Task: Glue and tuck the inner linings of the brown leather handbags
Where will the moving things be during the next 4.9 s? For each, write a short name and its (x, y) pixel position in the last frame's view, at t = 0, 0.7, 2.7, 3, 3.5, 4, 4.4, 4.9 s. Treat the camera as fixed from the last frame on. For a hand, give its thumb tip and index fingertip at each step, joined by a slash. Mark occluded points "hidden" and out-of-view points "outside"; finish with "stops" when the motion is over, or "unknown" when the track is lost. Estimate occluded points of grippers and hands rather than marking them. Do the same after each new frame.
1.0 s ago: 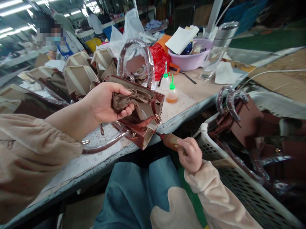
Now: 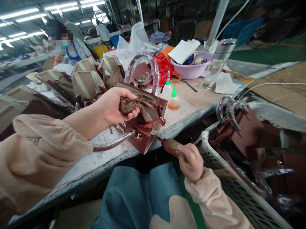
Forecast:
brown leather handbag: (142, 121) (140, 120) (131, 123) (126, 126) (122, 113) (133, 121) (136, 119) (134, 118)
amber glue bottle with red nozzle: (173, 148) (173, 144) (169, 116) (142, 115) (125, 121) (202, 144) (196, 133) (180, 119)
left hand: (136, 99)/(141, 101) (134, 99)/(139, 99) (130, 103)/(136, 102) (134, 103)/(137, 100) (109, 110)/(117, 102) (128, 106)/(127, 104) (130, 103)/(130, 100) (132, 102)/(131, 98)
right hand: (180, 152)/(178, 147) (179, 150)/(174, 147) (168, 118)/(164, 110) (150, 107)/(143, 102) (138, 109)/(139, 101) (219, 138)/(210, 136) (205, 132)/(208, 127) (186, 129)/(182, 123)

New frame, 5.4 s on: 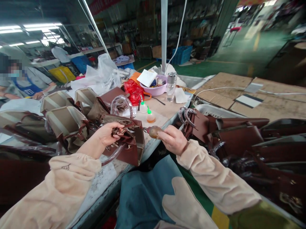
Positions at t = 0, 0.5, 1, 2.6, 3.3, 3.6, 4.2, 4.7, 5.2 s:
amber glue bottle with red nozzle: (156, 132) (155, 133) (155, 136) (157, 139) (156, 147) (156, 140) (156, 146) (156, 150) (158, 143)
right hand: (162, 137)/(157, 137) (162, 137)/(156, 136) (160, 140)/(156, 139) (162, 141)/(158, 140) (160, 147)/(157, 146) (161, 141)/(158, 139) (159, 146)/(157, 144) (158, 149)/(156, 148) (161, 143)/(159, 140)

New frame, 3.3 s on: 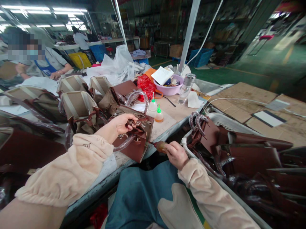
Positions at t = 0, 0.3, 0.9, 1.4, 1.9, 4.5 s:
amber glue bottle with red nozzle: (163, 148) (164, 141) (162, 147) (161, 151) (164, 144) (173, 135)
right hand: (166, 149)/(163, 147) (168, 143)/(166, 140) (165, 148)/(164, 146) (164, 151)/(162, 149) (168, 145)/(166, 142) (180, 131)/(181, 131)

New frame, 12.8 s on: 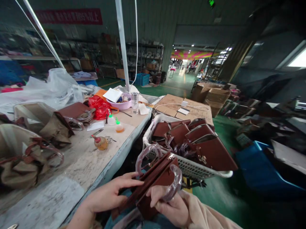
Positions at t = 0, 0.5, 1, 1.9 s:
brown leather handbag: (152, 186) (173, 187) (177, 187) (163, 188)
left hand: (128, 197)/(142, 182) (176, 167)/(183, 167) (183, 174)/(181, 176) outside/(145, 207)
right hand: (153, 202)/(148, 206) outside outside outside

